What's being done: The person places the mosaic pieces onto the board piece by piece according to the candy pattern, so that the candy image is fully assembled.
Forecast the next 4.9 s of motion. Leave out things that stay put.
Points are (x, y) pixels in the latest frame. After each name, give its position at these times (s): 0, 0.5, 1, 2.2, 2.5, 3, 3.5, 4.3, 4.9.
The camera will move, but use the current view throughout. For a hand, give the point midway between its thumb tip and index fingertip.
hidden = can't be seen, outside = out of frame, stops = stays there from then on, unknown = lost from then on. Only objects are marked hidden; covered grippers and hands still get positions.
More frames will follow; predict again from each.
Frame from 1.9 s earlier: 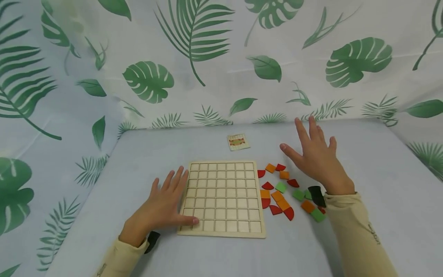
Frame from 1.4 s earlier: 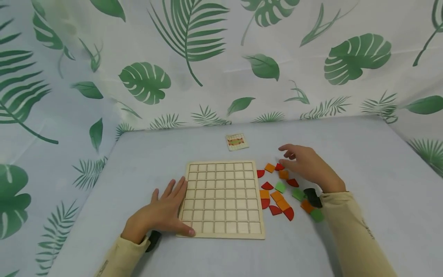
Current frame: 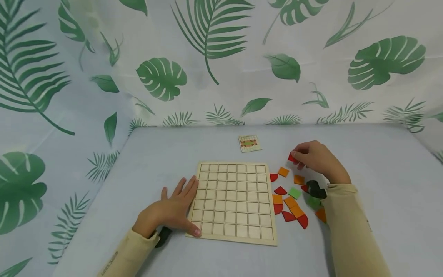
red quarter-circle tile: (292, 158) (259, 154) (233, 163) (202, 181) (201, 183) stops
right hand: (297, 157) (265, 152) (241, 163) (212, 179) (213, 181) (214, 182) (213, 187) (249, 163) (285, 167)

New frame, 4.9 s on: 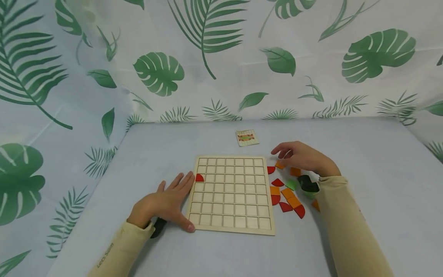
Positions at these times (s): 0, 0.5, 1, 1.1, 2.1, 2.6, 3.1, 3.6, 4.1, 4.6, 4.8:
orange square tile: (280, 165) (280, 164) (280, 163) (280, 162) (242, 154) (224, 164) (211, 173) (202, 182) (200, 185) stops
right hand: (282, 160) (287, 165) (287, 163) (287, 161) (252, 153) (235, 163) (222, 171) (214, 179) (211, 181) stops

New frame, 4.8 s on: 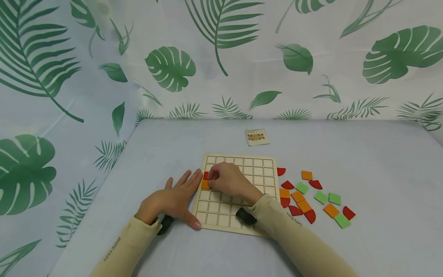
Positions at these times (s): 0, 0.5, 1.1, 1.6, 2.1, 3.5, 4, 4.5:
red quarter-circle tile: (281, 171) (281, 171) (281, 171) (281, 171) (281, 169) (258, 154) (238, 159) (224, 167)
right hand: (217, 182) (227, 170) (277, 157) (286, 167) (286, 171) (268, 154) (249, 159) (237, 167)

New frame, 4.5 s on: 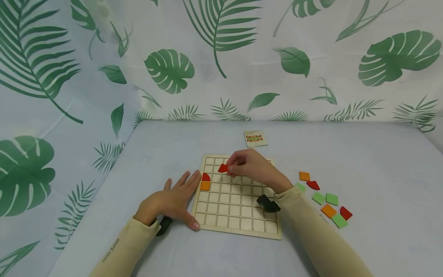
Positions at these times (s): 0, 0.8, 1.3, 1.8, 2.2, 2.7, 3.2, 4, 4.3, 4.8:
red quarter-circle tile: (223, 168) (206, 186) (203, 192) stops
right hand: (235, 169) (219, 186) (217, 190) (217, 193) (217, 193) (216, 189) (233, 173) (285, 157) (309, 168) (319, 184)

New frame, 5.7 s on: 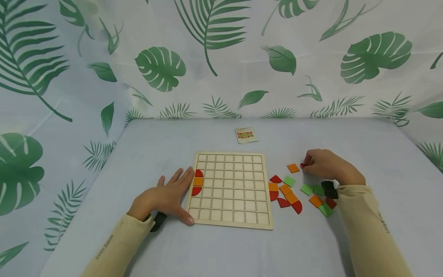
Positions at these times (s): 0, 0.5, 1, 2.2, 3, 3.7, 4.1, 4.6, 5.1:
red quarter-circle tile: (303, 165) (303, 157) (282, 151) (233, 155) (210, 165) (209, 174) (209, 174) (213, 171) (213, 171)
right hand: (314, 169) (310, 159) (289, 151) (241, 154) (218, 163) (219, 171) (218, 172) (238, 157) (289, 146)

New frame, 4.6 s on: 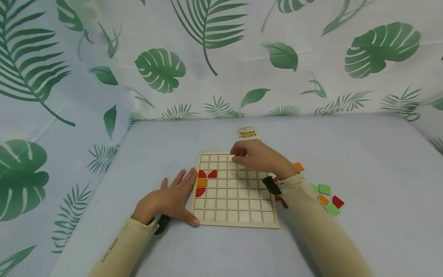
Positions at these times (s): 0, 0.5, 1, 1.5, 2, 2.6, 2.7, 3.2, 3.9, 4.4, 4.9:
green square tile: (293, 180) (293, 180) (293, 180) (293, 180) (293, 178) (292, 174) (290, 171) (274, 170) (244, 173) (222, 175) (215, 179)
right hand: (240, 158) (293, 145) (300, 157) (298, 176) (299, 179) (297, 173) (297, 171) (282, 167) (252, 171) (232, 173) (225, 176)

